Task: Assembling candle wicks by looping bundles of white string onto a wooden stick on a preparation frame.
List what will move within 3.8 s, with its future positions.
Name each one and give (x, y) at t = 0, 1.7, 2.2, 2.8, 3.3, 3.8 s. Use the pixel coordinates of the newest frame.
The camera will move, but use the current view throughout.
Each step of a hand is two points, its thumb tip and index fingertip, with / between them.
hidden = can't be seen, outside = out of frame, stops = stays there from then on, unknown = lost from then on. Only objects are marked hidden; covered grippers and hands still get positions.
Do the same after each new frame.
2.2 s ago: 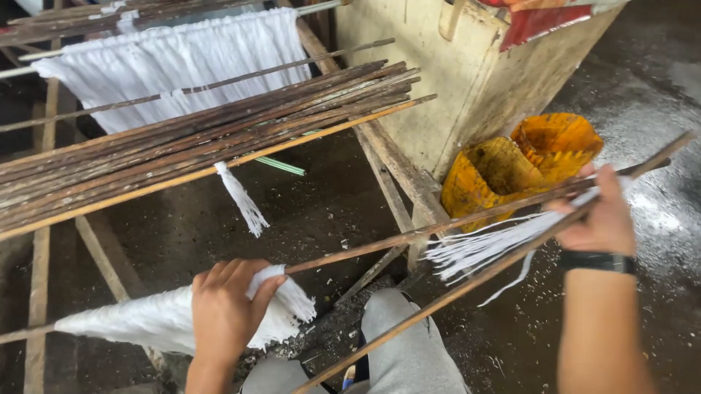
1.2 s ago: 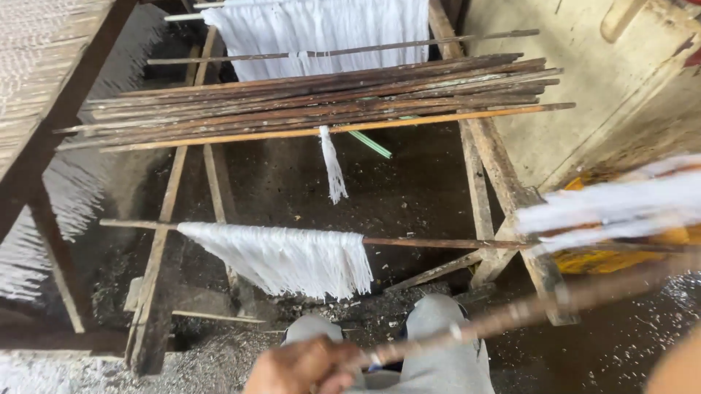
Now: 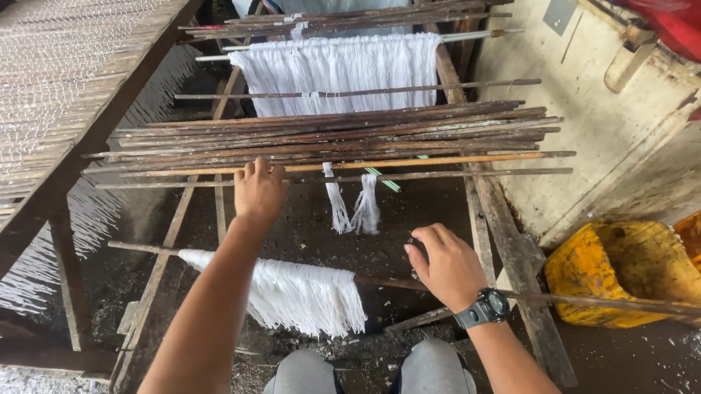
left hand: (286, 185)/(280, 176) (301, 226)/(295, 235) (300, 226)/(293, 235) (304, 221)/(292, 234) stops

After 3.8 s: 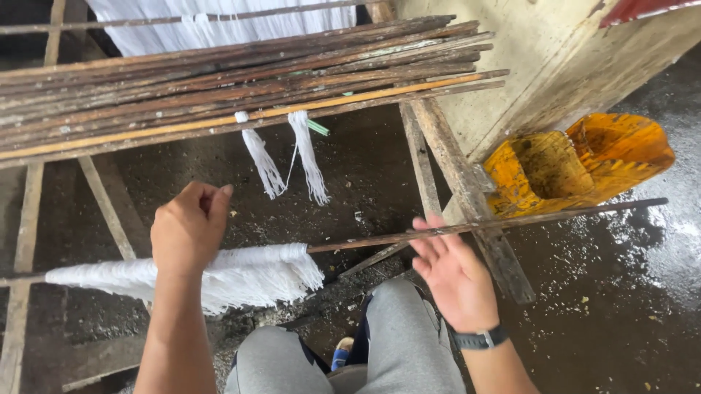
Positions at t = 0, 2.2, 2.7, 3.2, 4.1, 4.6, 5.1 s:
right hand: (445, 236)/(432, 228) (382, 362)/(376, 363) (379, 348)/(374, 348) (378, 329)/(371, 324) (320, 102)/(322, 99) (323, 99)/(322, 89) (322, 99)/(330, 101)

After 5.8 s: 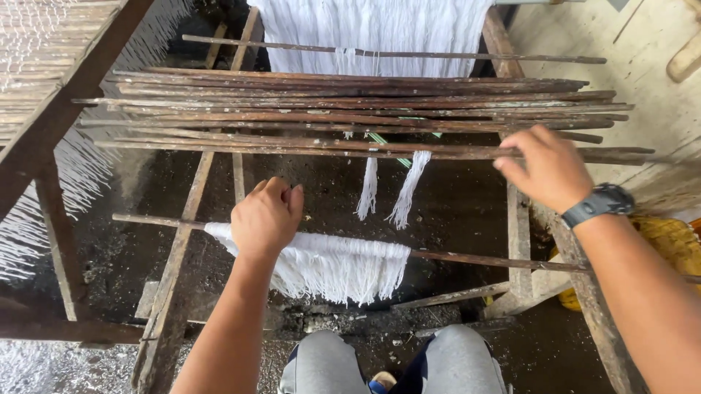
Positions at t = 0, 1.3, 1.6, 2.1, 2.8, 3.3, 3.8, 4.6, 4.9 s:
wax-speckled dark wooden stick: (400, 148) (388, 173) stops
small white string bundle: hidden hidden (402, 269) (414, 285) (428, 306) (441, 289) (452, 311) (429, 303) (428, 297)
left hand: (296, 186)/(283, 207) (293, 181)/(287, 202) (302, 194)/(286, 204) (298, 197)/(285, 209) (298, 196)/(283, 209) (351, 268)/(359, 265) (417, 286)/(414, 289) (401, 300)/(409, 312) (416, 291)/(407, 275)
right hand: (498, 163)/(502, 149) (442, 248)/(435, 241) (410, 270)/(415, 257) (427, 263)/(419, 257) (435, 272)/(430, 277) (439, 282)/(430, 276) (459, 280)/(443, 289) (415, 285)/(412, 284) (425, 279)/(417, 266)

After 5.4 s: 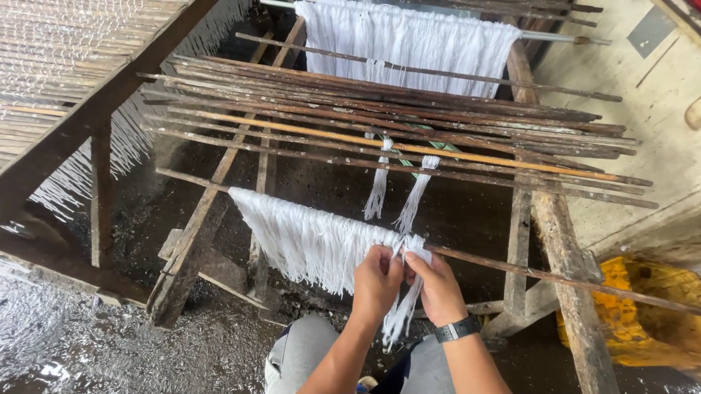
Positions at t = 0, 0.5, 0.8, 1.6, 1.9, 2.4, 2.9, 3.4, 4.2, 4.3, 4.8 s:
small white string bundle: (410, 282) (413, 279) (405, 281) (405, 291) (410, 287) (421, 291) (416, 288) (424, 277) (435, 288) (448, 287) (450, 287)
left hand: (396, 257)/(394, 265) (393, 264)/(398, 273) (391, 267)/(389, 275) (385, 282)/(386, 282) (386, 289)/(382, 300) (378, 299)/(384, 304) (382, 309)/(379, 312) (379, 322)/(380, 320) (400, 262)/(396, 240) (408, 259)/(414, 253) (427, 248)/(431, 250)
right hand: (408, 253)/(407, 263) (401, 260)/(403, 270) (406, 262)/(401, 253) (395, 265)/(392, 264) (404, 268)/(397, 266) (417, 276)/(410, 273) (401, 287)/(396, 278) (416, 285)/(413, 274) (436, 286)/(426, 292) (449, 293)/(437, 299) (448, 298)/(440, 292)

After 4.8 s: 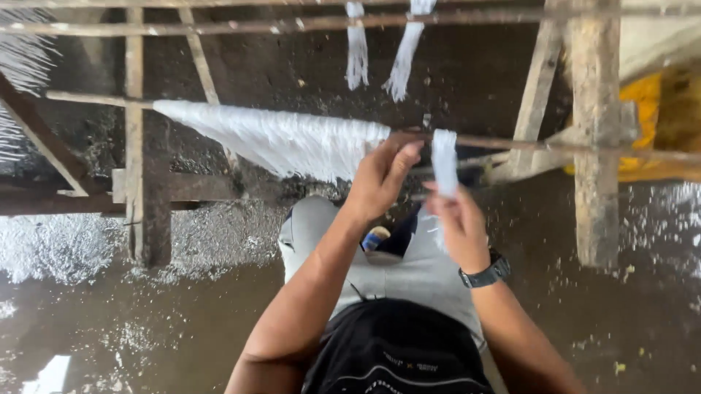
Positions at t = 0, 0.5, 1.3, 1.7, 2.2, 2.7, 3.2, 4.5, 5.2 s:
small white string bundle: (445, 181) (415, 193) (415, 188) (414, 177) (410, 178) (417, 180) (404, 187) (421, 178) (412, 181)
left hand: (413, 152)/(421, 144) (420, 197)/(416, 191) (425, 206)/(417, 199) (413, 200)/(410, 199) (407, 205)/(407, 197) (415, 206)/(411, 200) (409, 209)/(400, 209) (418, 201)/(410, 197) (423, 187)/(421, 189)
right hand: (442, 194)/(434, 186) (432, 188)/(428, 181) (435, 199)/(425, 189) (547, 261)/(530, 268) unknown

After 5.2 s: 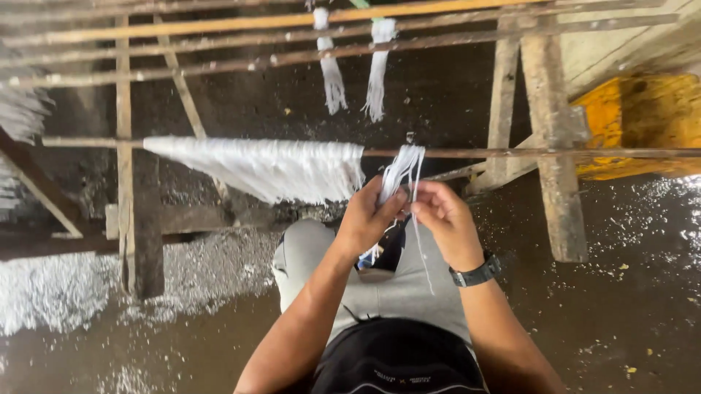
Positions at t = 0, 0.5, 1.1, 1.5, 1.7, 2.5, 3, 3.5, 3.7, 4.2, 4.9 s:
small white string bundle: (392, 192) (400, 189) (398, 196) (383, 202) (393, 205) (379, 207) (377, 209) (367, 196) (364, 197) (373, 199) (380, 207)
single white wick string: (417, 213) (416, 202) (420, 197) (477, 193) (470, 167) (455, 167) (455, 167) (455, 167) (455, 167) (499, 194) (465, 168)
single white wick string: hidden hidden hidden hidden hidden (423, 201) (424, 203) (412, 197) (422, 198) (456, 183) (441, 173)
left hand: (403, 197)/(402, 198) (415, 195)/(412, 196) (411, 193)/(411, 201) (387, 183)/(390, 190) (396, 192)/(398, 201) (393, 198)/(389, 204) (393, 200)/(390, 205) (372, 180)/(379, 195) (372, 181)/(380, 193) (378, 188)/(386, 197) (386, 208)/(387, 209)
right hand: (410, 206)/(410, 183) (418, 207)/(423, 185) (426, 178)/(424, 175) (490, 160)/(494, 162) (463, 182)/(471, 168) (426, 187)/(412, 187) (433, 184)/(418, 175) (435, 180)/(417, 161) (441, 177)/(425, 167) (515, 168)/(502, 167) (398, 200)/(397, 196)

